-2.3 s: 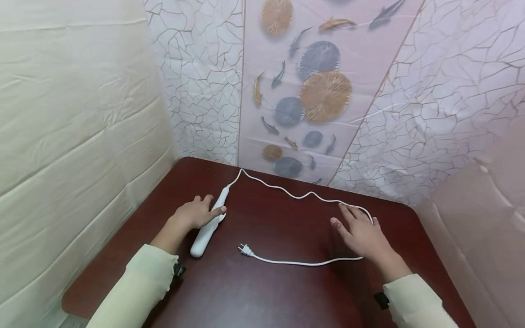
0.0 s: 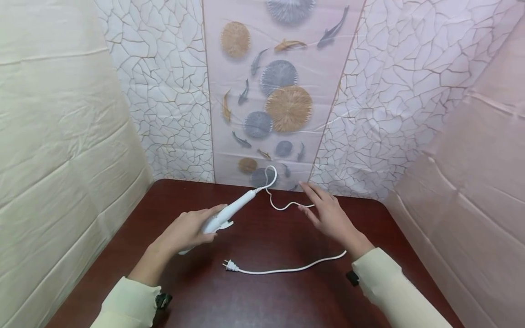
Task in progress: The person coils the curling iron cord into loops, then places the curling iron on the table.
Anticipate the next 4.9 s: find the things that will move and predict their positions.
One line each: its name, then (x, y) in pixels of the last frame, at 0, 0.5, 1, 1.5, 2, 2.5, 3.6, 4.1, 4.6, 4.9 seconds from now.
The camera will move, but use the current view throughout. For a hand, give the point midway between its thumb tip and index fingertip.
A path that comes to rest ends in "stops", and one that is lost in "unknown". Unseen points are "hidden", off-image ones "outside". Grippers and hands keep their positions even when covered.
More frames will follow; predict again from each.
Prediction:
white curling iron with cord: (223, 217) (231, 219) (236, 221) (236, 217) (242, 216) (242, 212) (255, 215) (260, 214) (254, 212) (251, 212)
left hand: (227, 220) (233, 222) (239, 224) (238, 221) (245, 218) (249, 213) (258, 215) (262, 214) (257, 212) (254, 213)
right hand: (305, 195) (300, 182) (299, 181) (304, 184) (307, 189) (308, 195) (311, 210) (288, 226) (287, 241) (287, 238)

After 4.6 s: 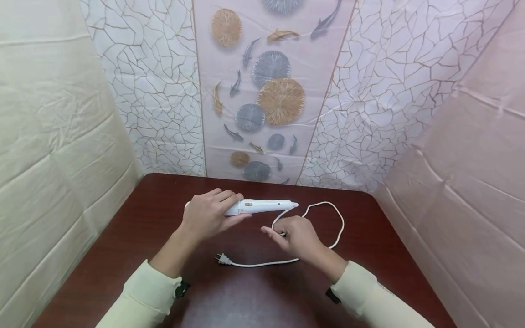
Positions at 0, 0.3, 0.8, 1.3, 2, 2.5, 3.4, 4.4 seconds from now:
white curling iron with cord: (247, 206) (244, 206) (249, 213) (249, 216) (247, 217) (247, 215) (242, 203) (248, 223)
left hand: (250, 206) (247, 207) (253, 213) (253, 217) (251, 218) (250, 215) (245, 205) (250, 223)
right hand: (280, 234) (281, 232) (288, 212) (296, 203) (294, 205) (288, 211) (283, 228) (286, 213)

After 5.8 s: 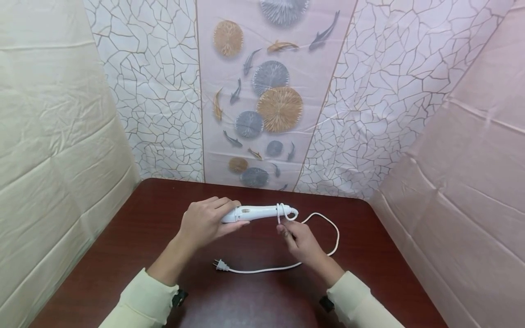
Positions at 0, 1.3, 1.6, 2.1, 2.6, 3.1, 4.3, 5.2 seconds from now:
white curling iron with cord: (244, 213) (250, 218) (250, 222) (249, 225) (251, 225) (250, 222) (246, 211) (248, 218)
left hand: (248, 215) (253, 219) (253, 222) (253, 224) (255, 225) (254, 222) (250, 212) (252, 218)
right hand: (284, 229) (284, 220) (286, 218) (285, 213) (289, 214) (288, 218) (278, 231) (281, 212)

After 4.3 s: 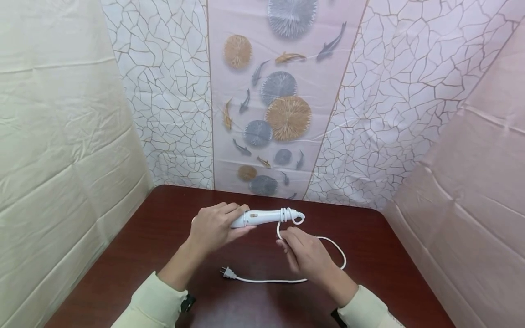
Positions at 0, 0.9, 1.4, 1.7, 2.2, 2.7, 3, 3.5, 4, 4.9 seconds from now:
white curling iron with cord: (253, 218) (255, 224) (257, 228) (259, 229) (259, 227) (258, 223) (255, 218) (252, 213) (253, 215) (255, 219)
left hand: (257, 218) (259, 225) (260, 228) (262, 228) (263, 226) (263, 222) (260, 218) (257, 216) (257, 218) (258, 220)
right hand: (284, 239) (287, 220) (288, 216) (292, 217) (292, 217) (294, 224) (290, 226) (284, 236) (282, 237) (285, 226)

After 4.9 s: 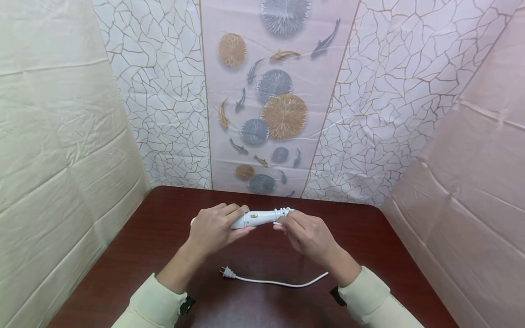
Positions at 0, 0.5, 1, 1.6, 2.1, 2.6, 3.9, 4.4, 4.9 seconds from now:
white curling iron with cord: (253, 218) (254, 220) (254, 226) (256, 230) (257, 233) (258, 229) (255, 217) stops
left hand: (256, 219) (256, 221) (256, 226) (259, 229) (260, 231) (262, 228) (259, 218) stops
right hand: (282, 225) (284, 220) (286, 219) (284, 219) (284, 221) (288, 221) (280, 233) (278, 240) (276, 241)

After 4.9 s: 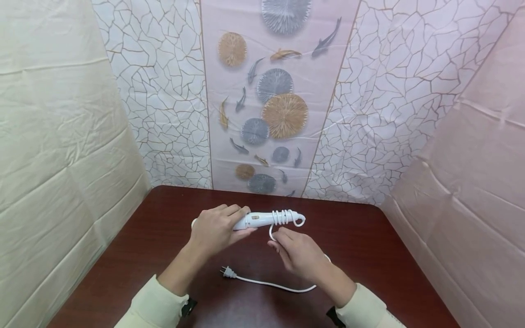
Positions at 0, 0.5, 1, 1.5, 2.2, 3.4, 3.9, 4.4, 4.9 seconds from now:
white curling iron with cord: (253, 220) (254, 222) (255, 228) (260, 233) (263, 234) (257, 219) (256, 218) (256, 223) (257, 225)
left hand: (257, 219) (258, 221) (259, 227) (262, 231) (267, 232) (260, 219) (259, 219) (259, 223) (260, 225)
right hand: (277, 241) (276, 233) (279, 228) (283, 225) (290, 222) (284, 230) (283, 236) (282, 233) (283, 222)

